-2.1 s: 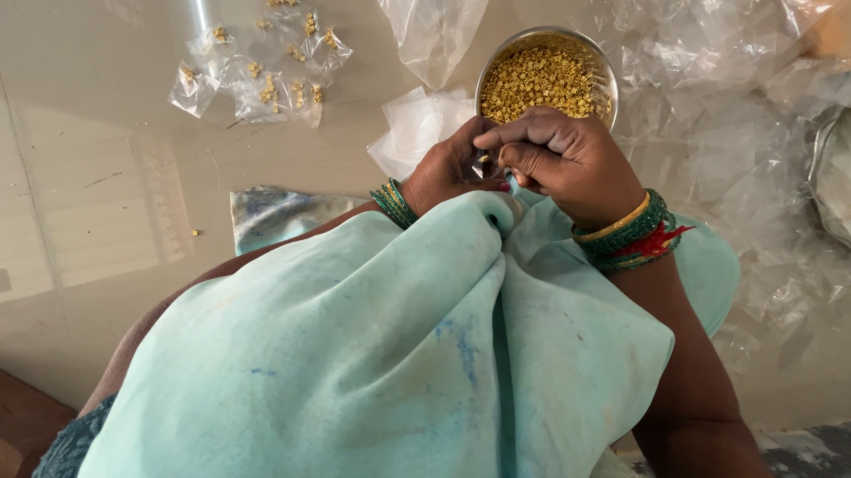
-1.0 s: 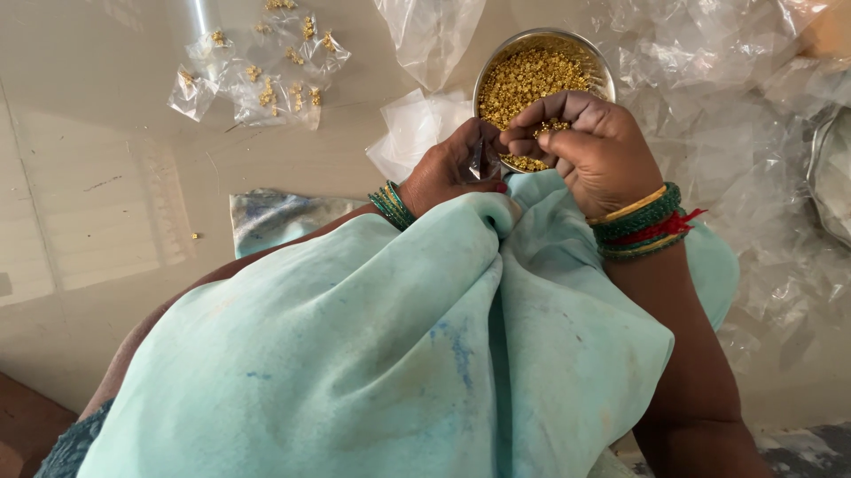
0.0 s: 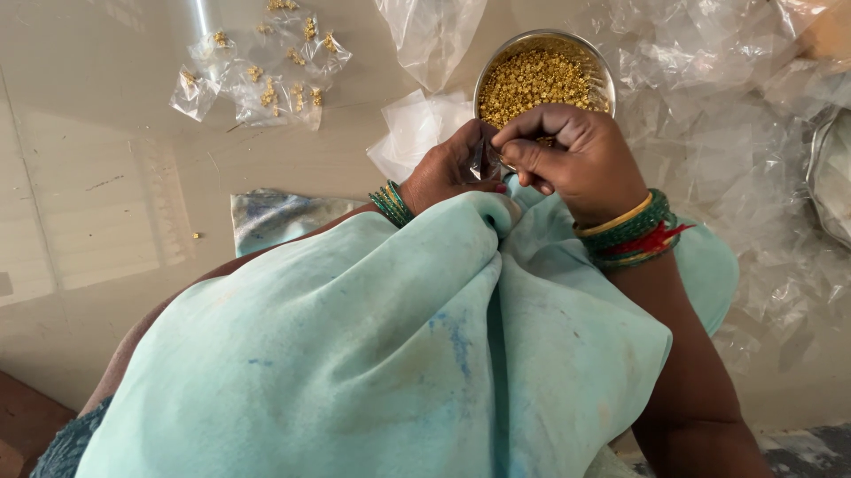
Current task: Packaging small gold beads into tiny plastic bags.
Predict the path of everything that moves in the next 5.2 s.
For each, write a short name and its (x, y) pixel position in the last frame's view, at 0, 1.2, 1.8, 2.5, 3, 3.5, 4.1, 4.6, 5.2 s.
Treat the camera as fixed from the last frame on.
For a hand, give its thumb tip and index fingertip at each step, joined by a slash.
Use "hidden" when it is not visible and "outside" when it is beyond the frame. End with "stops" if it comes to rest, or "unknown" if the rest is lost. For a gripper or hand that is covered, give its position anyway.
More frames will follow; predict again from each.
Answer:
small clear plastic bag: (484, 161) (502, 176) (473, 150) (329, 63) (243, 11) stops
small clear plastic bag: hidden hidden hidden hidden hidden (444, 110) (506, 127) (506, 145) (511, 141)
left hand: (501, 192)/(502, 146) (500, 196)/(521, 141) (461, 144)/(476, 127) (232, 26)/(231, 27) (426, 138)/(413, 112) (435, 92)/(428, 89) (466, 94)/(492, 123) (495, 137)/(484, 147) (509, 158)/(501, 134)
right hand: (509, 148)/(501, 144) (507, 180)/(488, 168) (511, 157)/(513, 143) (554, 129)/(549, 122) (559, 123)/(555, 116) (553, 118)/(547, 113) (525, 131)/(533, 126) (513, 126)/(524, 143) (509, 120)/(514, 135)

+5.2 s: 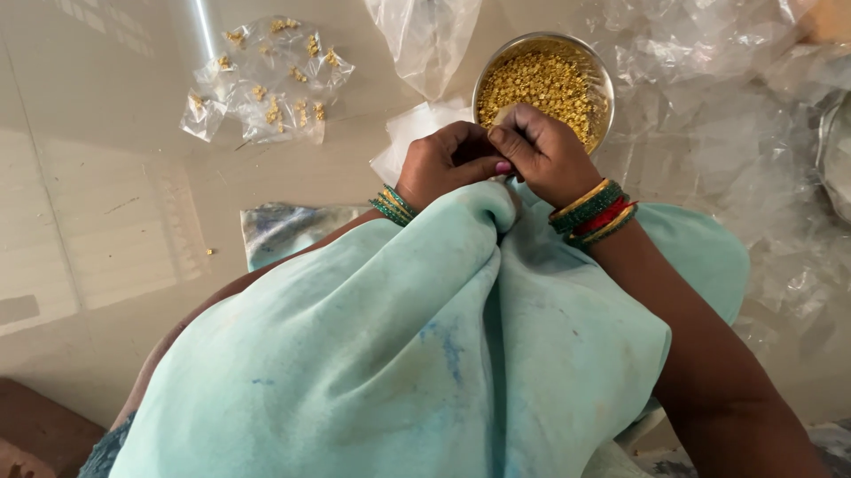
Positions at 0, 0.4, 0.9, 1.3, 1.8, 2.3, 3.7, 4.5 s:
small clear plastic bag: (503, 149) (487, 171) (466, 181) (468, 177) (479, 177) (473, 173) (477, 159) (475, 169)
left hand: (501, 165)/(492, 142) (480, 157)/(478, 157) (468, 166)/(462, 167) (467, 161)/(460, 156) (482, 164)/(480, 137) (480, 175)/(486, 140) (500, 185)/(497, 153) (496, 191)/(491, 152)
right hand: (498, 129)/(505, 142) (496, 150)/(487, 148) (485, 198)/(476, 191) (476, 191)/(487, 175) (486, 185)/(471, 163) (483, 186)/(465, 167) (544, 110)/(545, 102) (493, 156)/(489, 149)

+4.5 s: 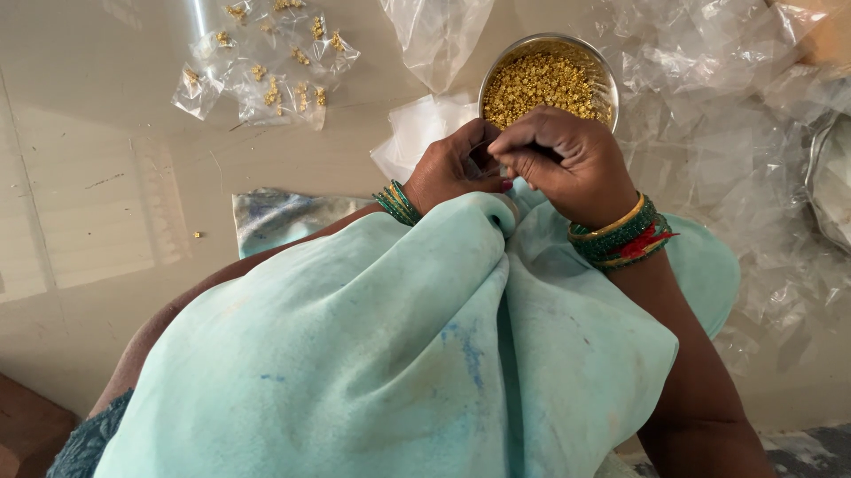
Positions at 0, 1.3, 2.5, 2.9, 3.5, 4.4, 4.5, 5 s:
small clear plastic bag: (485, 165) (488, 164) (484, 159) (484, 162) (482, 161) (246, 105) (244, 107) (231, 115)
left hand: (505, 189)/(503, 148) (508, 193)/(510, 157) (503, 190)/(504, 156) (504, 187)/(503, 150) (502, 190)/(501, 154) (209, 87)/(227, 76) (150, 94)/(149, 81) (261, 89)/(149, 81)
right hand: (508, 152)/(504, 144) (560, 110)/(554, 92) (536, 133)/(539, 122) (504, 148)/(506, 137) (522, 137)/(520, 129) (570, 112)/(564, 106) (566, 116)/(561, 111) (559, 122)/(556, 116)

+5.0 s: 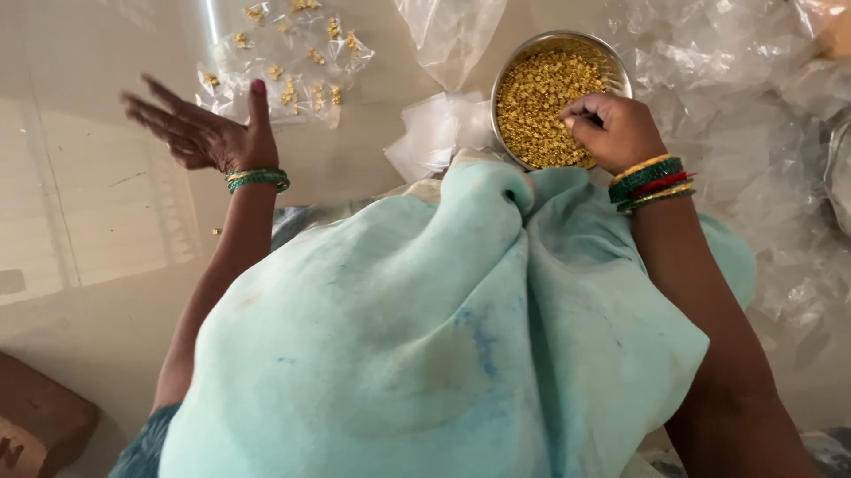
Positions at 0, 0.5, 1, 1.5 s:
small clear plastic bag: hidden (428, 110) (440, 111) (481, 91)
left hand: (271, 91)/(162, 84) (416, 131)/(398, 118) (430, 115)/(415, 102) (465, 85)/(462, 87)
right hand: (568, 120)/(565, 114) (558, 126)/(555, 117) (553, 129)/(549, 121) (548, 104)/(535, 100)

